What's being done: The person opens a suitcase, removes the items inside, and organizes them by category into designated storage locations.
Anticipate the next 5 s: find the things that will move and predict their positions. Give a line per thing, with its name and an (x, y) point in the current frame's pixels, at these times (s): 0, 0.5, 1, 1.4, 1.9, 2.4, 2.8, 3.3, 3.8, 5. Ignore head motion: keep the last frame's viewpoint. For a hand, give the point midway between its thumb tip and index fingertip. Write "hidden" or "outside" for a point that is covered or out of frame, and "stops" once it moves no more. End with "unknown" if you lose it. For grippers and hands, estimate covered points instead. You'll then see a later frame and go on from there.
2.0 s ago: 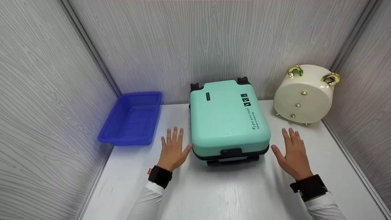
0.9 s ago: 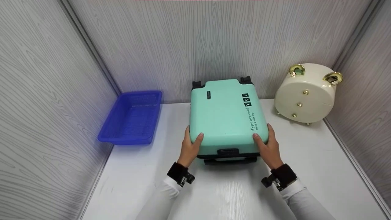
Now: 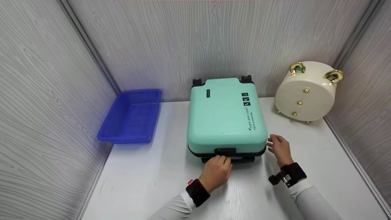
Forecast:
mint green suitcase: (226, 119) (226, 119) (215, 119) (214, 120) (214, 119) (214, 120) (215, 120) (220, 118) (226, 116) (225, 113)
left hand: (226, 158) (220, 160) (203, 159) (205, 159) (206, 159) (208, 158) (207, 159) (214, 159) (223, 159) (228, 154)
right hand: (268, 131) (261, 137) (250, 143) (251, 140) (253, 138) (249, 142) (251, 142) (260, 145) (257, 153) (243, 131)

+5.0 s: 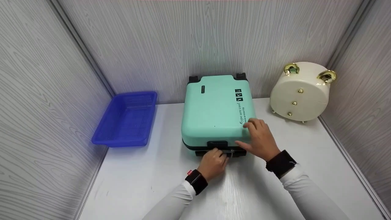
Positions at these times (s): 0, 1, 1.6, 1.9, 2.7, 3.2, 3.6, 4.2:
left hand: (223, 155) (216, 156) (192, 156) (182, 154) (177, 132) (178, 126) (185, 110) (190, 110)
right hand: (237, 132) (226, 126) (225, 128) (224, 128) (225, 127) (224, 128) (240, 122) (247, 132)

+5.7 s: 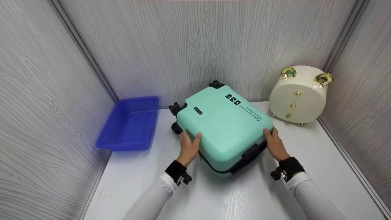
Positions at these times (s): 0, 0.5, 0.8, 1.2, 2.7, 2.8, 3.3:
left hand: (190, 128) (178, 107) (178, 108) (178, 112) (190, 137) (190, 138) (191, 141)
right hand: (266, 123) (253, 150) (243, 152) (248, 147) (268, 136) (267, 141) (247, 154)

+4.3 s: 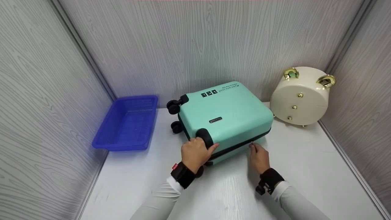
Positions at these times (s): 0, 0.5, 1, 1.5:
left hand: (207, 145) (210, 143) (203, 133) (176, 106)
right hand: (248, 142) (230, 152) (222, 161) (224, 160)

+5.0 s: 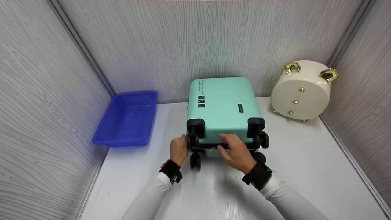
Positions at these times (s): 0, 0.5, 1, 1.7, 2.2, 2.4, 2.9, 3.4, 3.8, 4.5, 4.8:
left hand: (184, 139) (211, 152) (209, 153) (191, 152) (180, 149) (179, 144) (180, 136) (181, 108) (192, 109) stops
right hand: (216, 138) (234, 114) (240, 121) (245, 119) (246, 119) (246, 118) (245, 119) (253, 105) (253, 111) (250, 111) (249, 113)

